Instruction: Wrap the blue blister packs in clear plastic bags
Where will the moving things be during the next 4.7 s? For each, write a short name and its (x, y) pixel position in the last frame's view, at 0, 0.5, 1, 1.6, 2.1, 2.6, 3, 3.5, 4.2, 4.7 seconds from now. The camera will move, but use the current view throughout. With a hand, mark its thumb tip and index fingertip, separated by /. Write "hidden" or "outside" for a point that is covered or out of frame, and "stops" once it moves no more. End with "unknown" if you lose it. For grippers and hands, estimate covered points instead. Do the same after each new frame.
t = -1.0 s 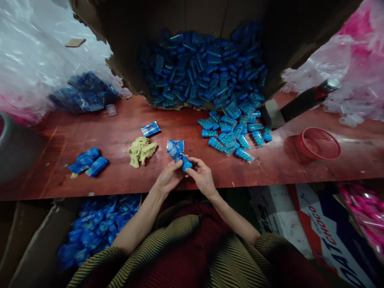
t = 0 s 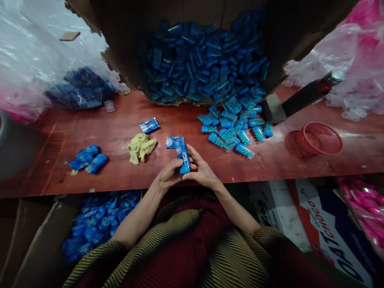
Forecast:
blue candy container: (184, 162) (187, 162) (186, 162) (184, 158) (82, 186) hidden hidden hidden hidden hidden
blue printed plastic sleeve: (183, 158) (185, 159) (183, 160) (182, 157) (82, 186) hidden hidden hidden hidden hidden
crumpled yellow cloth: (142, 147) (142, 147) (142, 147) (142, 147) (142, 147) (143, 142) (146, 139) (145, 144) (146, 144) (149, 146)
left hand: (185, 160)/(189, 160) (189, 161)/(192, 162) (188, 161)/(192, 160) (187, 160)/(192, 159) (59, 194)/(90, 177) (151, 147)/(142, 139) (147, 138)/(149, 143) (147, 148)/(147, 143) (146, 149)/(148, 146) (150, 151)/(150, 150)
right hand: (181, 178)/(185, 144) (187, 174)/(185, 146) (188, 171)/(184, 147) (186, 167)/(183, 148) (180, 155)/(178, 147) (172, 143)/(173, 137) (177, 144)/(177, 142) (150, 157)/(150, 142) (161, 155)/(154, 140) (157, 151)/(151, 148)

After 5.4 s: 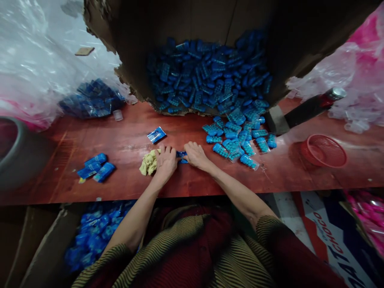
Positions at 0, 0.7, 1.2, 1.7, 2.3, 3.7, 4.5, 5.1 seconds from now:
left hand: (179, 157)/(176, 154) (184, 150)/(182, 154) (182, 150)/(183, 153) (179, 155)/(181, 147) (183, 166)/(184, 156) (183, 166)/(183, 159) (183, 154)/(181, 150) (180, 152)/(179, 152)
right hand: (184, 156)/(185, 152) (187, 146)/(188, 147) (183, 148)/(181, 147) (185, 152)/(184, 148) (187, 167)/(185, 157) (190, 161)/(187, 160) (187, 158)/(187, 154) (183, 172)/(183, 159)

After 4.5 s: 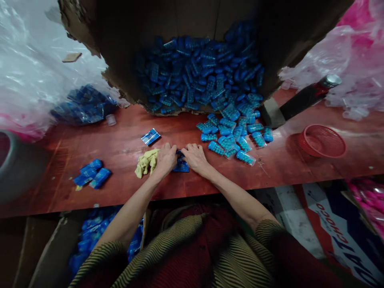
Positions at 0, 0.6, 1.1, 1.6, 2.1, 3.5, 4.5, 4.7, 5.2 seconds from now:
stack of blue plastic sleeves: (181, 162) (180, 161) (179, 152) stops
left hand: (178, 154)/(176, 151) (175, 152)/(174, 152) (173, 142)/(173, 141) (180, 163)/(181, 161) (179, 153)/(179, 149) (152, 163)/(153, 155) (182, 171)/(178, 167) (181, 169)/(178, 169) (182, 167)/(179, 169)
right hand: (183, 158)/(182, 153) (179, 173)/(179, 160) (176, 166)/(177, 153) (185, 164)/(183, 163) (184, 152)/(183, 150) unknown

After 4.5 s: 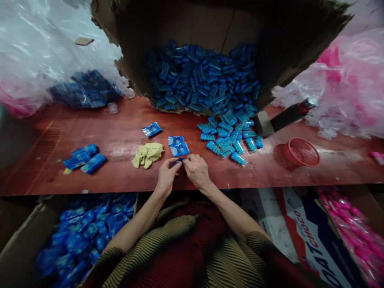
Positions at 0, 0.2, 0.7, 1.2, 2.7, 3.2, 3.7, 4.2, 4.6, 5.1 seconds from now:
blue candy container: (214, 147) (214, 147) (214, 147) (214, 147) (199, 152) (197, 155) (197, 156) (198, 156) (194, 162) (186, 161)
left hand: (182, 162)/(177, 160) (181, 160)/(178, 162) (182, 159)/(178, 161) (185, 156)/(183, 159) (176, 159)/(177, 161) (177, 159)/(176, 161) (174, 159)/(174, 161) (173, 158)/(173, 161) (174, 158)/(175, 162) (175, 153)/(178, 157)
right hand: (184, 162)/(183, 162) (181, 162)/(182, 160) (183, 159)/(185, 165) (187, 155)/(190, 164) (206, 150)/(204, 143) (203, 155)/(204, 147) (201, 161)/(205, 151) (201, 163)/(208, 153) (198, 169)/(202, 158) (189, 171)/(191, 164)

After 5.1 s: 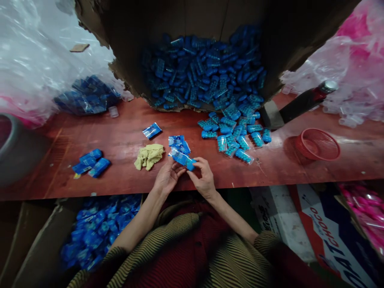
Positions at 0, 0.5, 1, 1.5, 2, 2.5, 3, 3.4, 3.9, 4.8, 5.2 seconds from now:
crumpled yellow cloth: (149, 156) (149, 156) (149, 156) (149, 156) (149, 156) (149, 156) (147, 158) (155, 149) (153, 153) stops
blue printed plastic sleeve: (179, 158) (181, 161) (181, 159) (183, 161) (139, 171) (127, 180) (115, 190) (115, 190) hidden hidden hidden
blue candy container: (186, 162) (183, 165) (184, 165) (185, 164) (135, 169) (125, 179) (115, 190) (115, 190) hidden hidden hidden
blue printed plastic sleeve: hidden hidden hidden hidden hidden hidden hidden hidden hidden (170, 153) (181, 153)
left hand: (174, 154)/(177, 158) (180, 157)/(181, 157) (184, 161)/(186, 160) (185, 161)/(191, 165) (143, 171)/(141, 169) unknown
right hand: (189, 172)/(190, 165) (184, 174)/(186, 159) (185, 177)/(182, 153) (185, 171)/(184, 157) (187, 161)/(183, 156) (183, 159)/(179, 154) (149, 155)/(142, 148) (166, 159)/(160, 152) (182, 148)/(180, 147) (173, 149)/(172, 154) (182, 147)/(182, 154)

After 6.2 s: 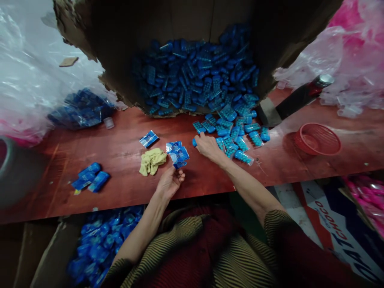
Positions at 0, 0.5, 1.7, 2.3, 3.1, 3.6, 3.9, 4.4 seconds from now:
blue printed plastic sleeve: (178, 161) (179, 159) (184, 168) stops
blue candy container: (199, 142) (195, 142) (195, 142) (194, 141) (196, 157) (197, 160) (195, 167) (195, 165)
right hand: (197, 143)/(196, 141) (188, 157)/(184, 152) (188, 172)/(187, 175) (189, 145)/(187, 137) (201, 160)/(199, 148) (201, 166)/(202, 154) (199, 175)/(200, 161) (197, 171)/(203, 161)

